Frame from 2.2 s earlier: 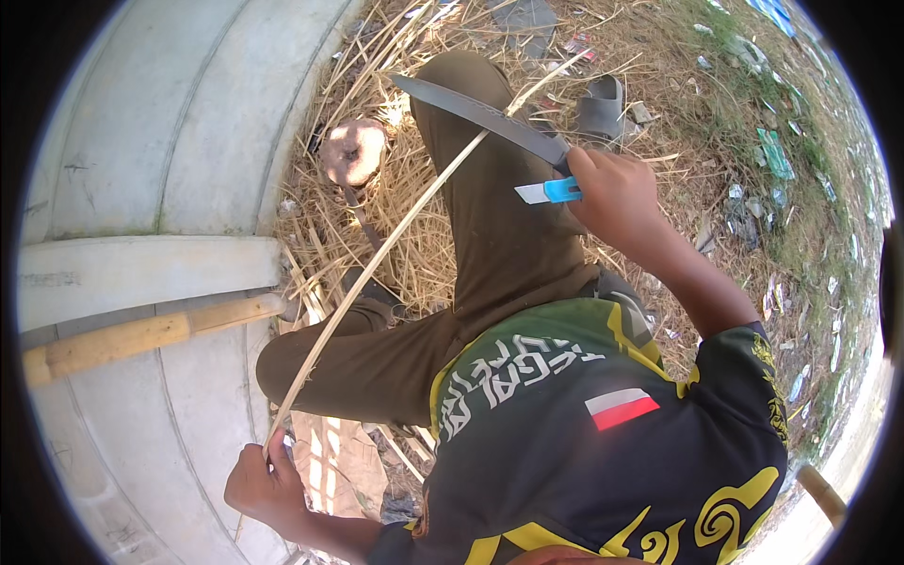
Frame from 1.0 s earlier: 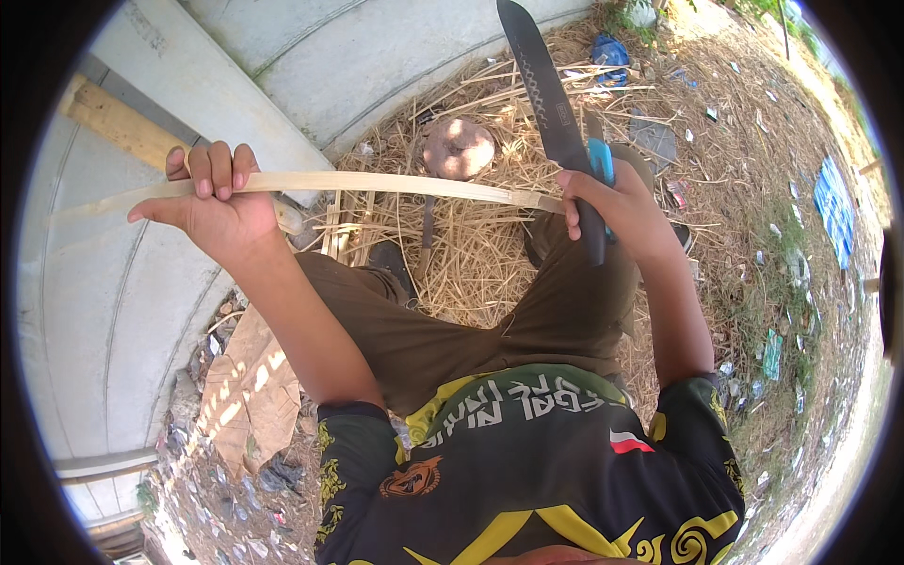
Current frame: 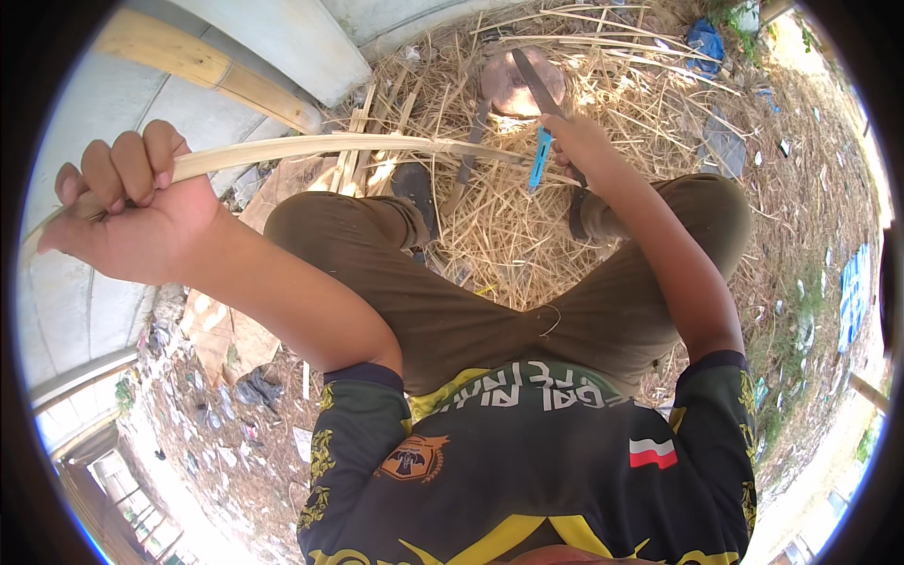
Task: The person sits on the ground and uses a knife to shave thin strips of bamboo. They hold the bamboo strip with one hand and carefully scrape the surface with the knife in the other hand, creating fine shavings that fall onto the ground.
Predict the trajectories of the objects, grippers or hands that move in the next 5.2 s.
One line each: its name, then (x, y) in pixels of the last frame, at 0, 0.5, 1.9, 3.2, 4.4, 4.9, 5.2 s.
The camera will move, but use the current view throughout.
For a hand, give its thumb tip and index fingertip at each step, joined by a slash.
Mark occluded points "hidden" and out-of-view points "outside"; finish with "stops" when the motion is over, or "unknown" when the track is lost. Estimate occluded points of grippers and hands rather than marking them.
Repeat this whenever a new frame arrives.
long thin bamboo strip: (290, 145) (305, 5) outside (512, 26) outside outside outside
large black knife: (545, 102) (561, 42) (602, 33) (553, 75) (514, 85) (535, 133) (537, 91)
blue utility cutter: (540, 158) (539, 155) (553, 155) (539, 154) hidden (544, 135) (529, 162)
left hand: (44, 248)/(81, 207) (337, 23)/(392, 36) outside outside outside outside outside
right hand: (541, 117)/(549, 140) (549, 77)/(546, 89) (569, 61)/(564, 75) (538, 74)/(548, 92) (520, 106)/(514, 135) (528, 135)/(535, 159) (538, 107)/(537, 140)

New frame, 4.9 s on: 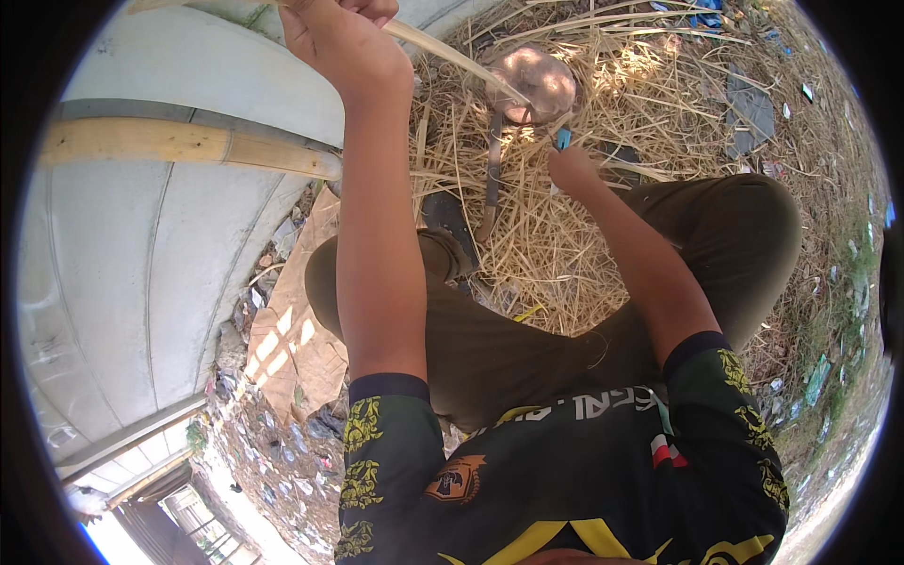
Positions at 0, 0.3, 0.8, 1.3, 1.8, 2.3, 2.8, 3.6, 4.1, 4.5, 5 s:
long thin bamboo strip: (403, 31) (383, 46) (385, 53) (378, 42) (438, 45) (405, 38) (397, 36) (420, 31) (426, 34) (454, 39) (456, 22)
large black knife: (554, 138) (544, 95) (519, 66) (521, 103) (551, 74) (537, 38) (506, 82) (550, 28) (510, 81) (509, 90) (521, 90)
blue utility cutter: (564, 138) (553, 173) (552, 170) (554, 176) (553, 173) (561, 163) (554, 178) (554, 166) (556, 176) hidden hidden
left hand: outside/(334, 3) (233, 23)/(303, 28) (245, 23)/(316, 41) (234, 37)/(317, 24) outside/(354, 14) (239, 35)/(339, 18) (259, 11)/(329, 24) (279, 2)/(359, 13) outside/(347, 3) outside outside
right hand: (547, 142)/(560, 166) (548, 113)/(557, 147) (530, 85)/(546, 106) (520, 122)/(539, 140) (540, 108)/(548, 127) (551, 59)/(549, 94) (524, 101)/(531, 146) (539, 48)/(530, 78) (521, 99)/(529, 131) (516, 112)/(530, 136) (524, 115)/(532, 143)

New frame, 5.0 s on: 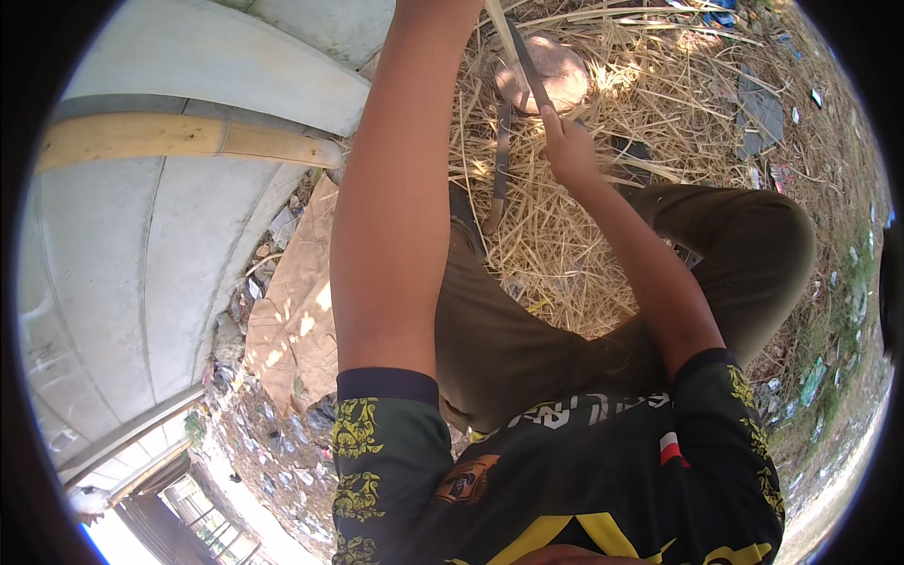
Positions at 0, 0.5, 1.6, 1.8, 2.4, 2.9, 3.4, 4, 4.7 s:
long thin bamboo strip: (494, 11) (497, 20) (491, 6) outside (367, 13) outside outside outside outside
large black knife: (535, 82) (535, 88) (565, 152) (534, 127) (541, 142) (542, 161) (547, 178) stops
blue utility cutter: hidden hidden (580, 139) (572, 142) (570, 146) (571, 151) (575, 146) (598, 28) (707, 31)
right hand: (539, 109)/(546, 138) (540, 113)/(553, 142) (553, 151)/(561, 175) (537, 144)/(536, 171) (539, 160)/(543, 187) (540, 188)/(550, 182) (576, 170)/(565, 156) (589, 45)/(599, 46) outside

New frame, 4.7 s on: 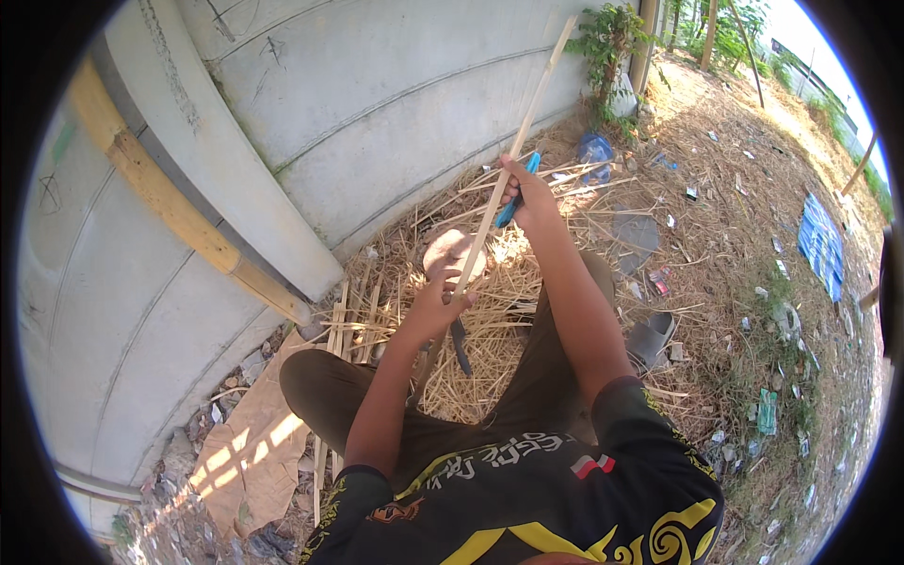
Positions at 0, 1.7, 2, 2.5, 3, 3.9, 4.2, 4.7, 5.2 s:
long thin bamboo strip: (514, 153) (472, 255) (453, 279) (467, 274) (451, 273) (452, 292) (429, 296) (455, 304) (410, 294)
blue utility cutter: (517, 192) (497, 196) (488, 201) (505, 190) (492, 191) (517, 184) (516, 182) (512, 182) (507, 184)
left hand: (476, 298)/(456, 274) (459, 334)/(459, 353) (442, 351)/(440, 374) (438, 417)/(440, 434) (421, 444)/(421, 462) (408, 488)/(414, 488) (408, 488)/(412, 483) stops
right hand: (505, 158)/(501, 168) (508, 209)/(508, 213) (492, 213)/(495, 215) (519, 201)/(518, 205) (504, 201)/(506, 204) (478, 205)/(490, 218) (485, 197)/(498, 208) (489, 194)/(494, 205) (501, 196)/(509, 194)

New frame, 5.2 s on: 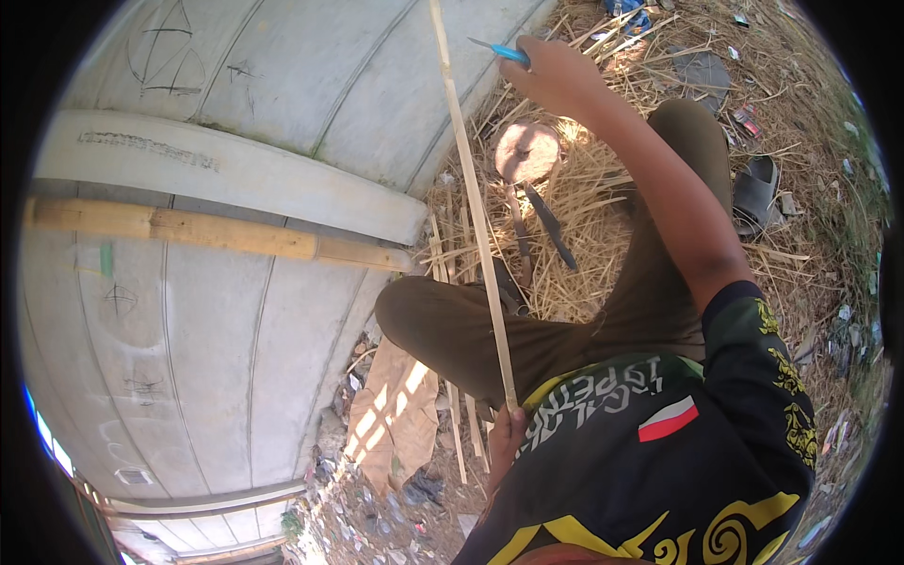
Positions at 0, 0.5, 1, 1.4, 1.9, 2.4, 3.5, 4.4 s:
long thin bamboo strip: (476, 205) (473, 216) (512, 211) (510, 210) (488, 221) (517, 221) (506, 232) (465, 218)
blue utility cutter: (514, 55) (478, 152) (514, 96) (512, 101) (483, 155) (516, 104) (514, 118) (487, 128)
left hand: (517, 409)/(521, 405) (519, 411)/(512, 415) (526, 415)/(519, 423) (527, 412)/(527, 403) (523, 416)/(524, 406) (531, 417)/(525, 413) (523, 429)/(516, 438) (479, 404)/(462, 390)
right hand: (513, 70)/(523, 65) (506, 146)/(507, 146) (540, 95)/(540, 97) (521, 127)/(526, 126) (508, 155)/(507, 151) (533, 114)/(535, 116) (534, 125)/(538, 126) (457, 145)/(463, 162)

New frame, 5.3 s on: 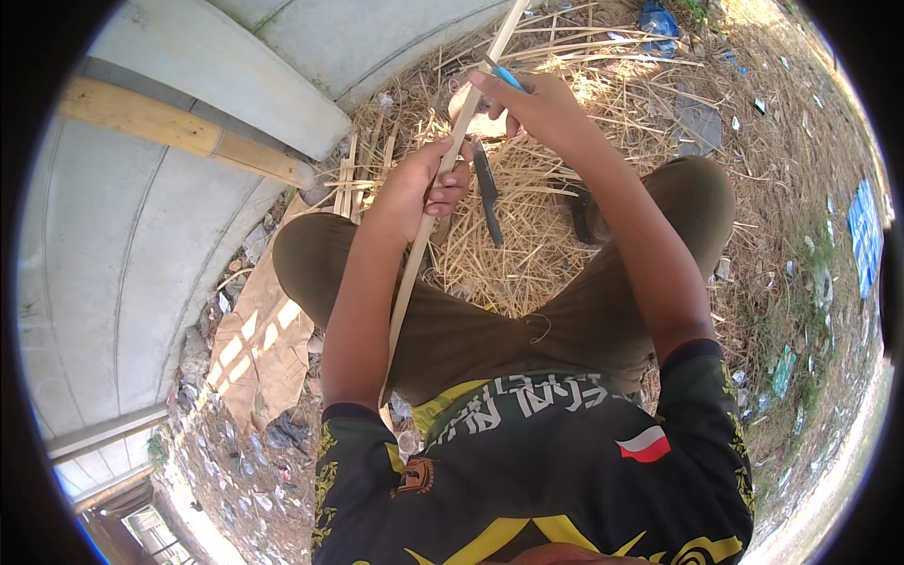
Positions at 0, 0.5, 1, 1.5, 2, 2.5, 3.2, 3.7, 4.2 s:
long thin bamboo strip: (449, 158) (454, 165) (467, 150) (440, 161) (463, 152) (457, 148) (469, 165) (510, 217) (462, 210)
blue utility cutter: (510, 79) (523, 81) (560, 58) (488, 111) (515, 56) (523, 67) (512, 81) (586, 54) (474, 119)
left hand: (450, 140)/(467, 160) (460, 141)/(467, 159) (460, 144)/(460, 173) (437, 128)/(439, 163) (451, 141)/(452, 173) (448, 133)/(453, 168) (481, 155)/(493, 167) (504, 254)/(500, 258) (456, 209)/(465, 236)
right hand: (473, 87)/(500, 123) (502, 99)/(505, 109) (546, 75)/(548, 77) (494, 114)/(498, 102) (523, 67)/(534, 70) (485, 79)/(489, 64) (527, 92)/(535, 87) (592, 72)/(593, 70) (499, 128)/(501, 128)

